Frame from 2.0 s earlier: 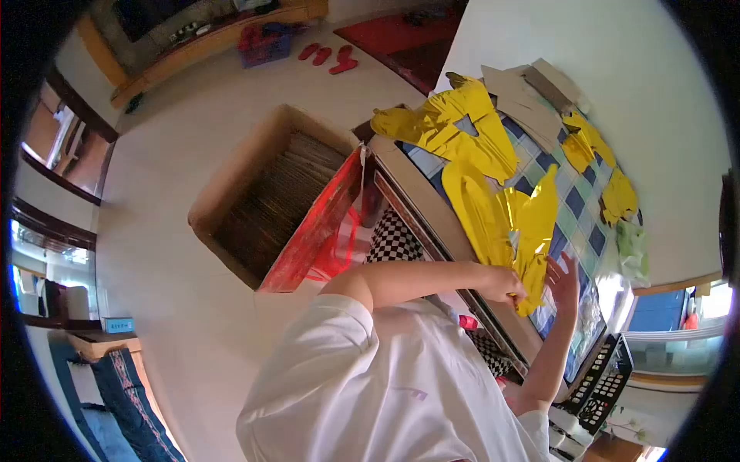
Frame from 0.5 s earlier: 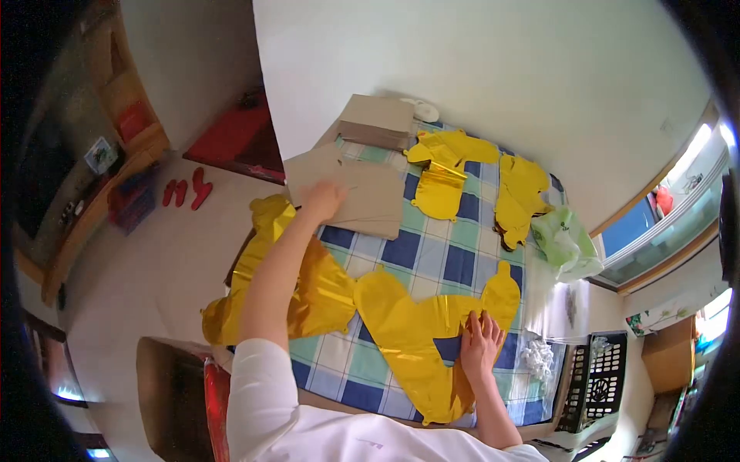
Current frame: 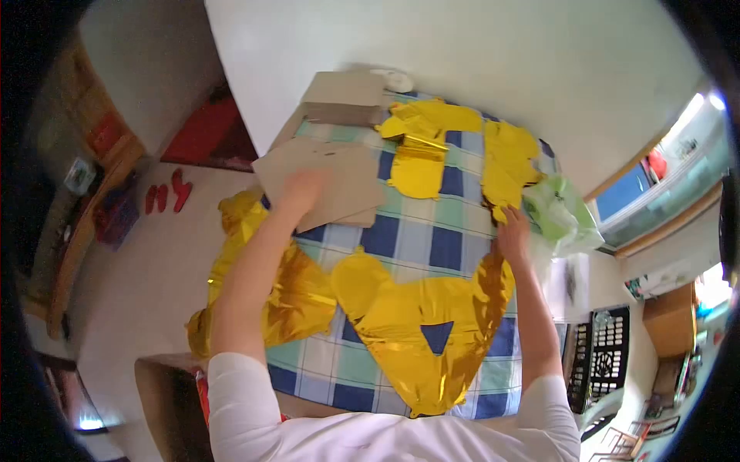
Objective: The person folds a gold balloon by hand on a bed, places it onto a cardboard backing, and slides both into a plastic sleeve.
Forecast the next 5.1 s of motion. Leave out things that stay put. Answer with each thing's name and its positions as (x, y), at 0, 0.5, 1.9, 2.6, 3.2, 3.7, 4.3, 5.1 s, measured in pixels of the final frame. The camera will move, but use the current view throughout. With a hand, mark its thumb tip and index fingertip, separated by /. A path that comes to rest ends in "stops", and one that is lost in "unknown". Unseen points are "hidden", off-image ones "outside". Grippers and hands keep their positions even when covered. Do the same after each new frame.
gold letter F foil balloon: (506, 164) (509, 159) (560, 193) (449, 337) (440, 326) (456, 316) (439, 319) (439, 319)
left hand: (316, 192)/(319, 180) (306, 200)/(314, 179) (341, 220)/(342, 212) (389, 349)/(399, 320) (410, 381)/(420, 357) (400, 349)/(396, 318) (415, 386)/(424, 367) (433, 378)/(449, 359)
right hand: (500, 223)/(504, 207) (494, 200)/(498, 194) (624, 187)/(629, 184) (429, 410)/(433, 404) (465, 287)/(466, 267) (424, 358)/(426, 335) unknown

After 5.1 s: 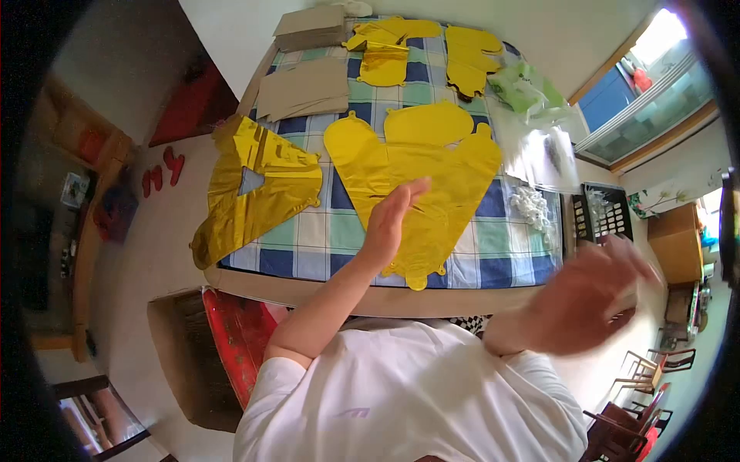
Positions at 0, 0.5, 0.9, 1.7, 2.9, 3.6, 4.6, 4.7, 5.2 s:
left hand: (411, 196)/(426, 183) (391, 247)/(396, 230) (379, 234)/(379, 208) (426, 239)/(432, 210) (392, 146)/(395, 121) (382, 79)/(381, 78) (384, 84)/(381, 83) (385, 80)/(382, 79) (384, 83)/(382, 76)
right hand: (629, 326)/(642, 303) (485, 239)/(482, 223) (427, 270)/(421, 246) (458, 198)/(464, 179) (447, 143)/(449, 121) (397, 89)/(390, 81) (398, 71)/(401, 72) (397, 72)/(400, 72) (410, 66)/(411, 64)

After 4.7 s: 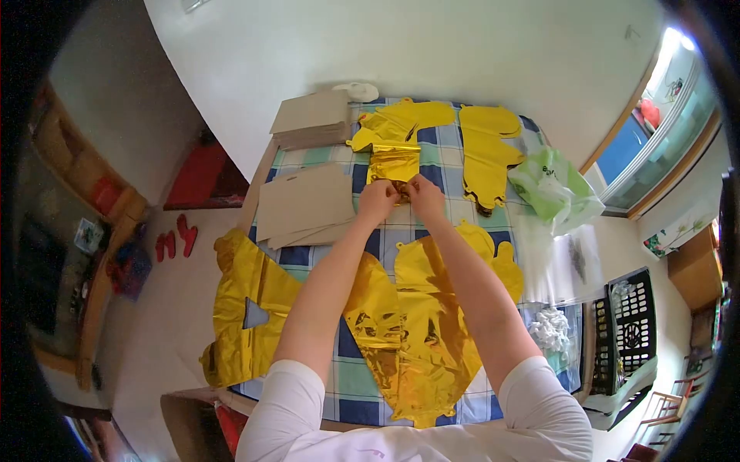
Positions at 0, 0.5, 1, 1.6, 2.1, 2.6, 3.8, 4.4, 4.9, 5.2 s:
gold letter T foil balloon: (395, 146) (396, 148) (586, 102) (560, 236) (535, 261) (471, 230) (436, 318) (442, 308) stops
left hand: (395, 195)/(391, 194) (394, 201)/(392, 191) (402, 195)/(387, 154) (560, 295)/(566, 198) (497, 310)/(488, 269) (455, 369)/(470, 340) (389, 363)/(408, 358) (449, 369)/(451, 335) unknown
right hand: (408, 185)/(411, 184) (422, 178)/(423, 175) (648, 121)/(648, 103) (675, 181)/(676, 171) (640, 317)/(691, 239) (493, 266)/(489, 249) (484, 330)/(485, 313) stops

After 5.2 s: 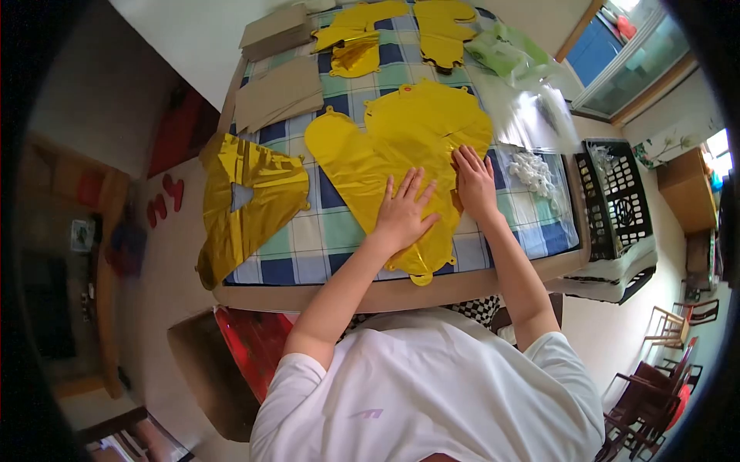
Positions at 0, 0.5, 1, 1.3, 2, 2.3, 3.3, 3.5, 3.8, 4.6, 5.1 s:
gold letter T foil balloon: (416, 156) (416, 156) (419, 158) (417, 156) (418, 148) (417, 141) (422, 146) (414, 152) (423, 155) (415, 152) (411, 147)
right hand: (461, 173)/(458, 151) (462, 168)/(457, 151) (464, 166)/(473, 148) (461, 169)/(458, 150) (441, 185)/(436, 165) (436, 164)/(434, 148) (445, 71)/(448, 69) (444, 141)/(447, 106) (483, 138)/(497, 115) (472, 144)/(486, 122) (434, 132)/(431, 118)

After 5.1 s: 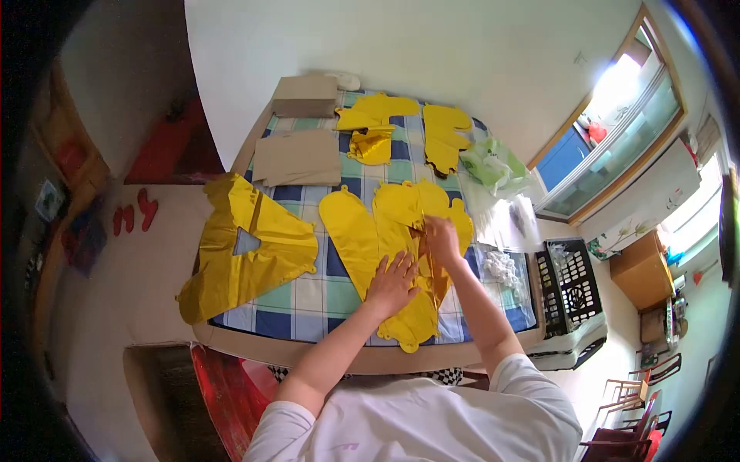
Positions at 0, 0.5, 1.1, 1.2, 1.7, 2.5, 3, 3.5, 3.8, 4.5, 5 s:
right hand: (429, 227)/(428, 215) (442, 180)/(434, 178) (421, 209)/(425, 195) (446, 214)/(453, 205) (449, 228)/(451, 222) (415, 211)/(412, 194) (406, 205)/(410, 188) (464, 237)/(473, 238) (459, 241)/(466, 244) (429, 250)/(430, 232) (421, 255)/(422, 237)

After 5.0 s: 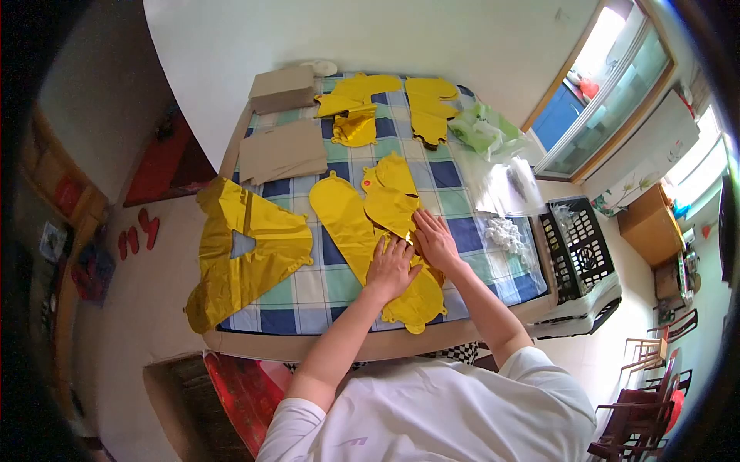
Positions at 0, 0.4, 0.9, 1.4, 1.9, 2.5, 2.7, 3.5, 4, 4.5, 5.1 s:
gold letter T foil balloon: (399, 223) (406, 220) (412, 222) (412, 229) (412, 229) (412, 229) (412, 229) (412, 229) (405, 234) stops
left hand: (420, 266)/(411, 245) (414, 247)/(407, 227) (417, 253)/(411, 234) (418, 250)/(412, 231) (365, 272)/(373, 261) (364, 300)/(374, 291) (373, 303)/(377, 294) (371, 293)/(371, 275) (409, 289)/(410, 272) (410, 290)/(410, 272) (415, 278)/(415, 262)
right hand: (418, 232)/(417, 213) (417, 232)/(417, 212) (433, 228)/(427, 215) (442, 266)/(441, 245) (447, 272)/(445, 249) (461, 295)/(455, 286) (458, 297)/(453, 290) (462, 284)/(456, 271) (426, 226)/(419, 206) (448, 241)/(436, 218) (436, 245)/(429, 226)

